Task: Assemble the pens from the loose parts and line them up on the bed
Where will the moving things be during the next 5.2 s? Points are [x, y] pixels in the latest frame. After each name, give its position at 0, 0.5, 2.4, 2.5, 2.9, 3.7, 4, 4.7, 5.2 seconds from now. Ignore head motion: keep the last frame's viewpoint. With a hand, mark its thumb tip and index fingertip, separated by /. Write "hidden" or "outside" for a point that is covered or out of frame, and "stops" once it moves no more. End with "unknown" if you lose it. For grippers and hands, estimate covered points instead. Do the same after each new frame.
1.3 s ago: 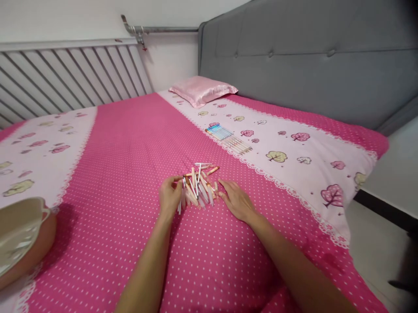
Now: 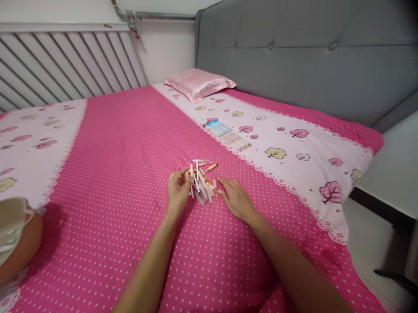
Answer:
pale pink pen lower barrel: hidden hidden [198, 180] [198, 179] [196, 177] [197, 176] [196, 177] [192, 174] [211, 181]
white pen refill: [197, 169] [197, 169] [203, 166] [201, 166] [195, 163] [193, 161] [191, 160] [186, 159] [210, 158]
left hand: [191, 176]/[190, 168] [199, 179]/[201, 177] [206, 180]/[206, 174] unknown

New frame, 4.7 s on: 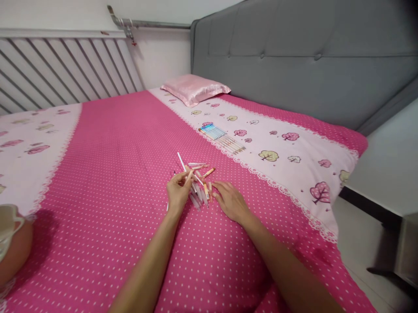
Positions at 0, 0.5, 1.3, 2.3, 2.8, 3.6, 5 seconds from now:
pale pink pen lower barrel: [188, 178] [206, 184] [222, 196] [224, 197] [224, 196] [190, 182] hidden
white pen refill: [182, 163] [204, 162] [243, 172] [236, 175] [233, 176] [193, 174] hidden
left hand: [194, 176]/[193, 174] [212, 184]/[211, 177] [231, 199]/[230, 191] [232, 201]/[232, 195] [230, 198]/[232, 196] [197, 183]/[199, 184] unknown
right hand: [215, 193]/[211, 184] [220, 184]/[216, 177] [242, 172]/[248, 160] [235, 177]/[243, 159] [231, 180]/[237, 161] [226, 184]/[223, 176] [220, 190]/[217, 182]

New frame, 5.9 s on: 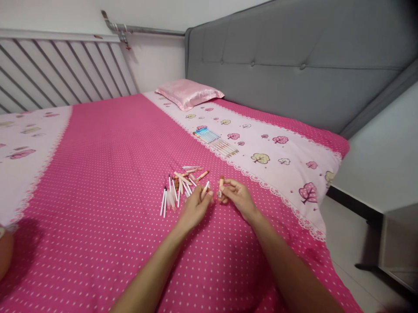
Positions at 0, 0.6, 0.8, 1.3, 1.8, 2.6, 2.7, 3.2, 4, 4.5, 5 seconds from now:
pale pink pen lower barrel: [203, 195] [213, 197] [214, 197] [214, 197] [214, 197] [214, 197] [214, 198] [214, 210] [216, 211] stops
white pen refill: [207, 185] [217, 189] [219, 189] hidden hidden hidden hidden hidden hidden hidden hidden
peach pen upper barrel: [221, 187] [229, 177] [227, 178] [223, 183] stops
left hand: [211, 192]/[212, 196] [217, 196]/[223, 201] [218, 198]/[223, 202] [218, 198]/[223, 203] [218, 198]/[221, 206] [216, 196]/[222, 203] [217, 196]/[223, 203] [224, 200]/[223, 207] [222, 199]/[229, 204] [226, 202]/[230, 209] [223, 200]/[230, 205]
right hand: [220, 188]/[217, 184] [226, 182]/[225, 176] [224, 183]/[224, 176] [221, 187]/[219, 181] [219, 189]/[218, 183] [219, 191]/[217, 185] [219, 191]/[217, 186] [219, 192]/[220, 188] [221, 191]/[216, 179] [219, 195]/[217, 182] [222, 191]/[216, 177]

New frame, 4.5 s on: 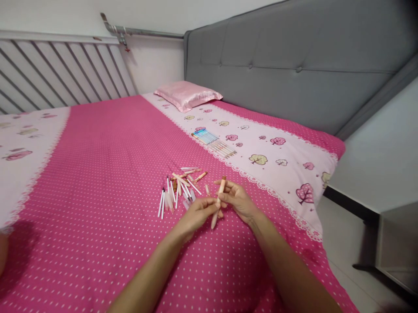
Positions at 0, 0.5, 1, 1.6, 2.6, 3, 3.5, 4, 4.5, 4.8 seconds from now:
peach pen upper barrel: [221, 188] [220, 186] [223, 189] [220, 187] [218, 192] [209, 186] [217, 181] [215, 183] [212, 185] [205, 195]
left hand: [224, 203]/[227, 210] [221, 201]/[228, 207] [226, 205]/[229, 210] [223, 202]/[227, 212] [229, 212]/[220, 215] [218, 202]/[210, 208] [186, 185]/[185, 187] [175, 190]/[180, 184] [176, 188]/[180, 183] [184, 182]/[181, 178]
right hand: [217, 196]/[215, 183] [220, 193]/[214, 179] [218, 198]/[215, 183] [220, 196]/[214, 182] [217, 202]/[212, 189] [213, 202]/[212, 199] [216, 195]/[216, 195] [215, 196]/[215, 197] [213, 198]/[213, 199] [210, 208]/[210, 206]

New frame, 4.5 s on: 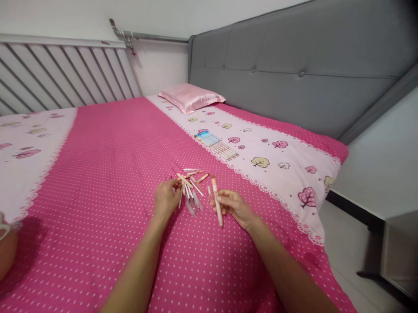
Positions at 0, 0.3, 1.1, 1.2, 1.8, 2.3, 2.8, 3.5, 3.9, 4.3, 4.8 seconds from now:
pale pink pen lower barrel: [219, 213] [219, 220] [218, 222] [218, 222] [218, 222] [218, 222] [218, 220] [217, 220] [219, 213] [220, 206] [222, 208]
peach pen upper barrel: [214, 186] [208, 196] [204, 198] [205, 198] [205, 198] [204, 197] [206, 194] [205, 196] [211, 187] [218, 179] [217, 180]
small brown pen topper: hidden [186, 179] [199, 189] [199, 188] [199, 189] [199, 188] [200, 185] [200, 186] [209, 175] [217, 168] [215, 169]
left hand: [179, 188]/[183, 184] [188, 182]/[184, 178] [200, 186]/[195, 181] [200, 186]/[195, 181] [200, 187]/[195, 181] [200, 186]/[196, 181] [200, 185]/[200, 180] [202, 183]/[201, 186] [206, 186]/[206, 189] [228, 204]/[225, 204] [230, 203]/[231, 208]
right hand: [216, 199]/[216, 199] [212, 208]/[212, 206] [210, 212]/[210, 211] [211, 212]/[210, 211] [210, 212]/[210, 210] [211, 211]/[210, 210] [211, 208]/[210, 207] [211, 209]/[210, 207] [214, 200]/[213, 200] [219, 193]/[218, 195] [221, 194]/[217, 196]

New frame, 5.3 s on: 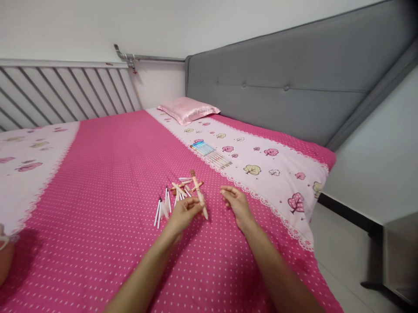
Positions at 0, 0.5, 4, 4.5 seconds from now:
pale pink pen lower barrel: [204, 207] [195, 177] hidden hidden
peach pen upper barrel: [196, 183] [190, 159] hidden hidden
small brown pen topper: [193, 173] [188, 150] hidden hidden
left hand: [208, 204]/[207, 207] [198, 174]/[196, 180] unknown
right hand: [220, 192]/[220, 189] [263, 189]/[267, 183] [271, 193]/[276, 185] [271, 193]/[275, 185]

